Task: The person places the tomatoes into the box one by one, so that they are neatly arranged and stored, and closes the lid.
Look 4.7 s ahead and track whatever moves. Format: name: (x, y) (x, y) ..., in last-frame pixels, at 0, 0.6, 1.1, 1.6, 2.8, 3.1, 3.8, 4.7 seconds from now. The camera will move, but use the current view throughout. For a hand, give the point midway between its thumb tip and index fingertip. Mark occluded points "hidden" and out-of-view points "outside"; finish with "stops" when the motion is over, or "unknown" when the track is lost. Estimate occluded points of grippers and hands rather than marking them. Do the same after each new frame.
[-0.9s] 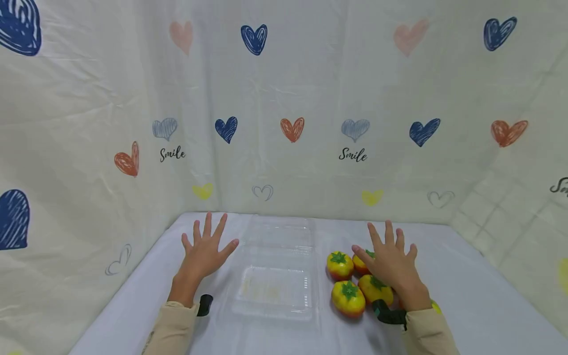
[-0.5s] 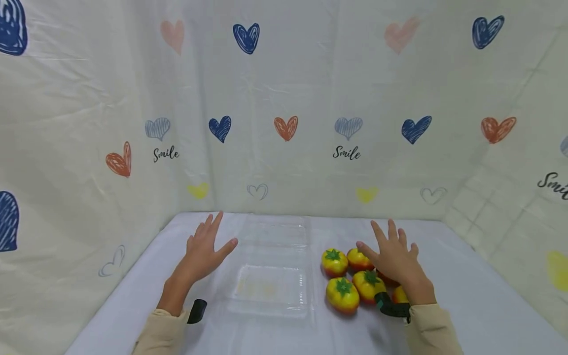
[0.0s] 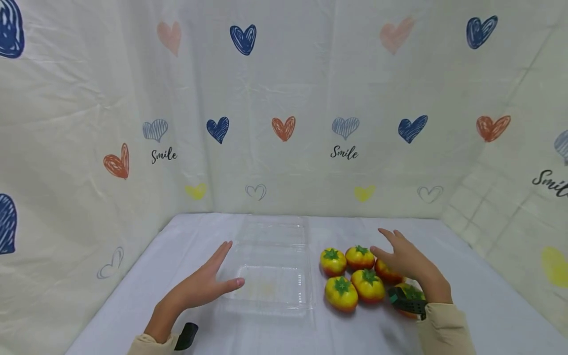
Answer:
red-yellow tomato: (389, 270) (387, 267) (387, 261) (387, 255) (336, 234) (315, 238) (269, 245) (246, 264)
left hand: (243, 260) (244, 276) unknown
right hand: (384, 241) (389, 264) unknown

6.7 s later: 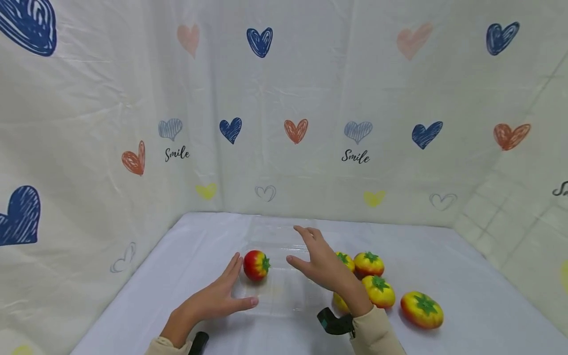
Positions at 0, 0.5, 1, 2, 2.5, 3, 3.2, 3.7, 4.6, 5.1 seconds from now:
red-yellow tomato: (422, 310) (422, 310) (422, 310) (419, 306) (421, 288) (412, 264) (395, 255) (338, 237) (258, 271) (253, 280)
right hand: (298, 244) (344, 257) (393, 273) (417, 306) (424, 286) (416, 259) (400, 250) (343, 235) (264, 268) (257, 278)

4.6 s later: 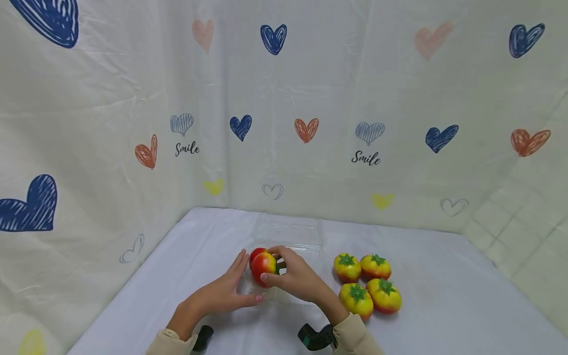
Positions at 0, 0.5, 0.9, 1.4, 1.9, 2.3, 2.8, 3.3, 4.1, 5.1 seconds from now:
red-yellow tomato: (264, 269) (259, 278) (257, 282) stops
right hand: (270, 266) (263, 276) (262, 281) (262, 281) (262, 280) (264, 277) (272, 271) (289, 257) (345, 237) (373, 256)

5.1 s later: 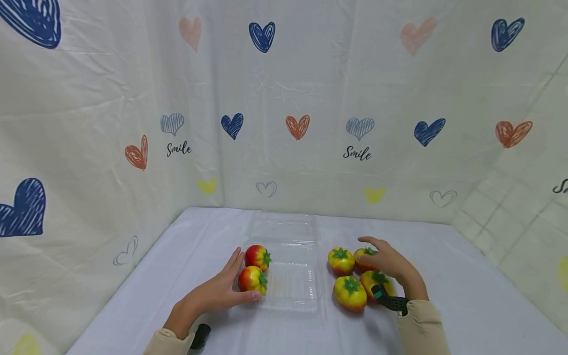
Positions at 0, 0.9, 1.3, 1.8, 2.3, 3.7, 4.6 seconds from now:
red-yellow tomato: (367, 259) (369, 257) (373, 256) (374, 246) (364, 237) (323, 235) (291, 252)
right hand: (366, 249) (373, 255) (378, 253) (380, 241) (371, 233) (330, 230) (296, 249)

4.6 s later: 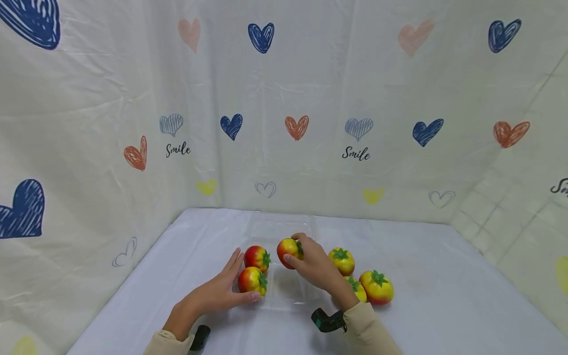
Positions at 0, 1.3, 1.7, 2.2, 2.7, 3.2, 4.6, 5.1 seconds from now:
red-yellow tomato: (290, 252) (280, 261) stops
right hand: (295, 250) (285, 260) (285, 260) (287, 261) (290, 260) (297, 251) (375, 274) (375, 283)

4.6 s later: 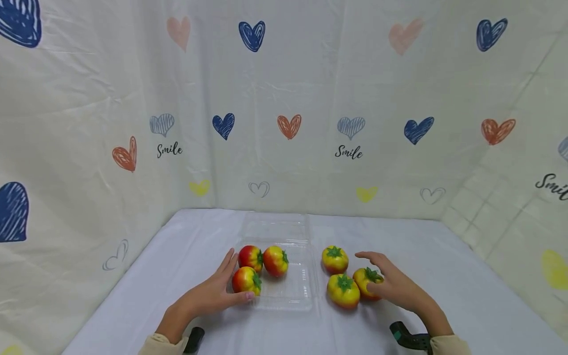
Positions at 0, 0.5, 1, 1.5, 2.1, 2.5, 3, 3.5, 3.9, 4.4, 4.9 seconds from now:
red-yellow tomato: (368, 283) (369, 282) (369, 281) (374, 272) (373, 258) (363, 255) (327, 258) (291, 268) (282, 276) (276, 281) (276, 282)
right hand: (368, 272) (368, 280) (369, 282) (377, 272) (379, 258) (369, 255) (330, 257) (290, 270) (282, 273) (277, 278) (276, 279)

